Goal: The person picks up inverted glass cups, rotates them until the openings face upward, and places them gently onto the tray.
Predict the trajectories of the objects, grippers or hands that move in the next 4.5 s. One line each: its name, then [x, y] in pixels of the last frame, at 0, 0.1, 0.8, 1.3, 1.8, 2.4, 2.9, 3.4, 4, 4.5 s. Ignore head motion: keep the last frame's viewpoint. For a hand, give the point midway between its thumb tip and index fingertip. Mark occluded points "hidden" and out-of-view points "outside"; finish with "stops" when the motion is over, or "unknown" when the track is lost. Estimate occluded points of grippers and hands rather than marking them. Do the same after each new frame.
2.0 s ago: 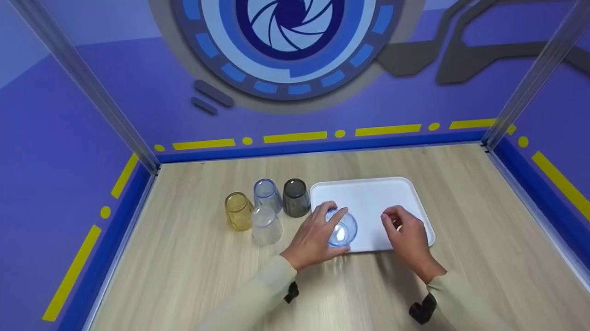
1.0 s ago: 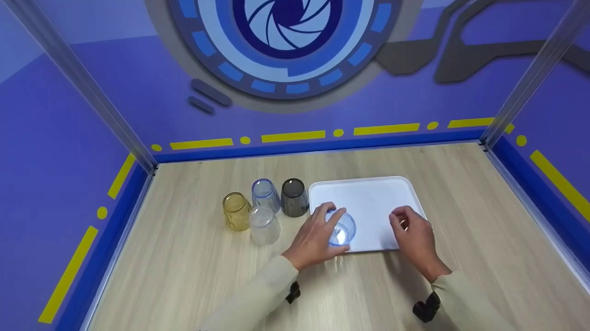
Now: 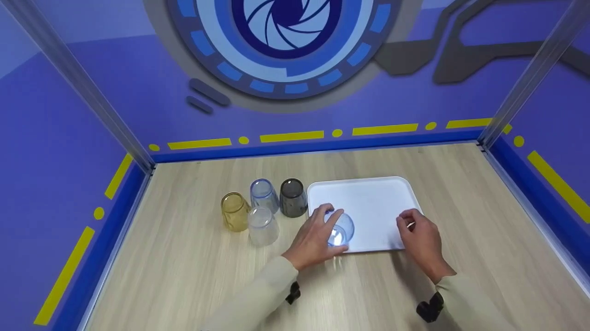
left hand: [349, 232] [349, 231] [348, 230] [348, 230] [347, 227] [336, 221] [328, 220] [321, 221] [311, 218] [301, 216]
right hand: [402, 222] [403, 223] [414, 223] [418, 224] [422, 225] [426, 226] [428, 228] [430, 229] [429, 232] [432, 234]

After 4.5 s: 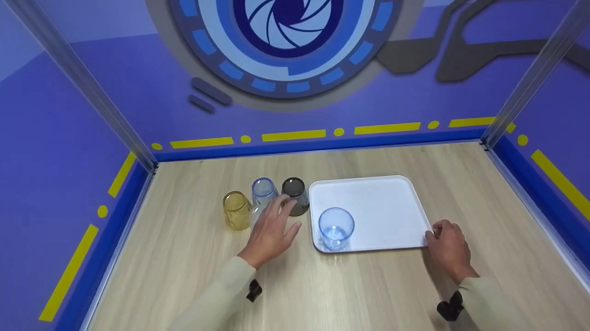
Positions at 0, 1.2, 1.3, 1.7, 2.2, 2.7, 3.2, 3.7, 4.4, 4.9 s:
clear glass cup: [258, 219] [258, 219] [258, 219] [258, 219] [258, 219] [271, 224] stops
left hand: [302, 214] [279, 216] [277, 216] [276, 216] [276, 215] [277, 218] [275, 222] stops

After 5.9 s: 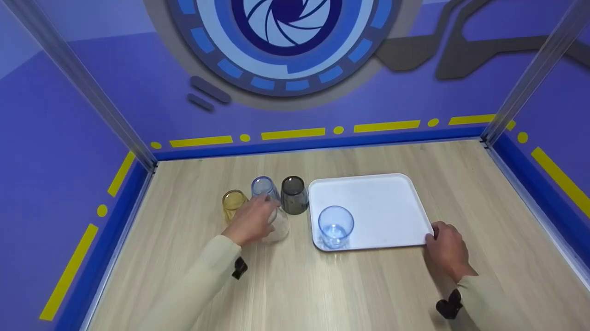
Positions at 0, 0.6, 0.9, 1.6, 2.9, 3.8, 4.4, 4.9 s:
clear glass cup: [275, 224] [277, 223] [279, 221] [281, 219] [283, 215] [285, 212] stops

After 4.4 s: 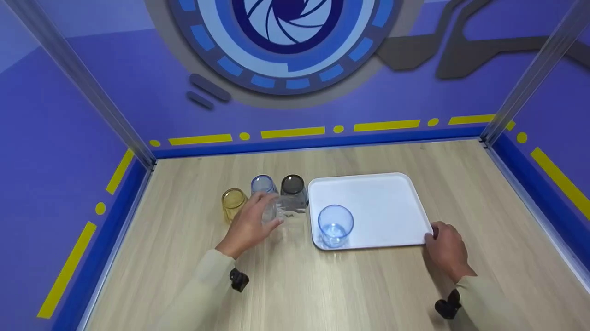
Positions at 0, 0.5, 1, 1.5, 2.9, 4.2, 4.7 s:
right hand: [432, 234] [432, 233] [434, 229] [434, 226] [425, 220] [418, 217] [414, 217]

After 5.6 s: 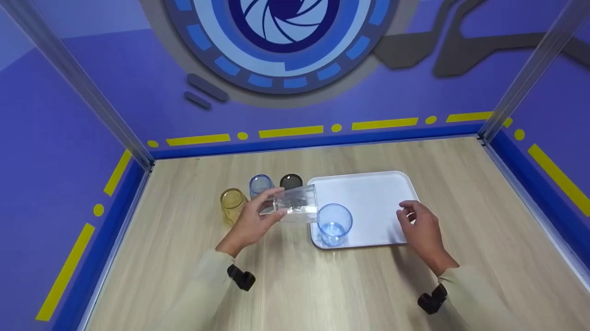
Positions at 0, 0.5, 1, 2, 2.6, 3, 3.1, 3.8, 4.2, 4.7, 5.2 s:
clear glass cup: [295, 204] [299, 205] [303, 206] [313, 209] [318, 210] [323, 211] [324, 212] [329, 214] [333, 216] stops
left hand: [288, 204] [292, 204] [295, 204] [305, 207] [309, 208] [313, 210] [314, 210] [320, 211] [323, 213] stops
right hand: [402, 212] [394, 210] [389, 209] [375, 211] [365, 211] [359, 213] [359, 213] [357, 214] stops

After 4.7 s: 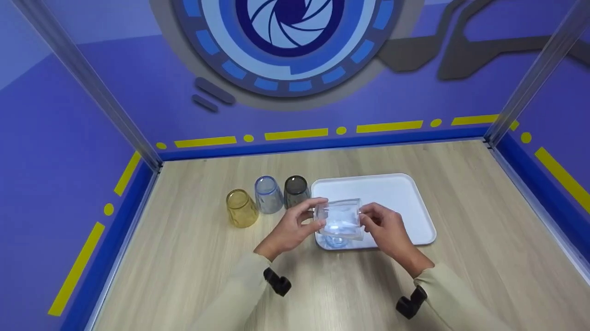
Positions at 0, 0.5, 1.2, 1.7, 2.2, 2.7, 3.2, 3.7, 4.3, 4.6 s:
clear glass cup: [338, 218] [338, 218] [338, 215] [340, 212] [341, 209] [343, 206] stops
left hand: [329, 215] [329, 215] [332, 217] [330, 215] [329, 214] [330, 214] [332, 212] [335, 211] [340, 209] [343, 208]
right hand: [362, 219] [362, 219] [364, 214] [366, 212] [368, 209] [369, 206] [370, 205] [369, 204] stops

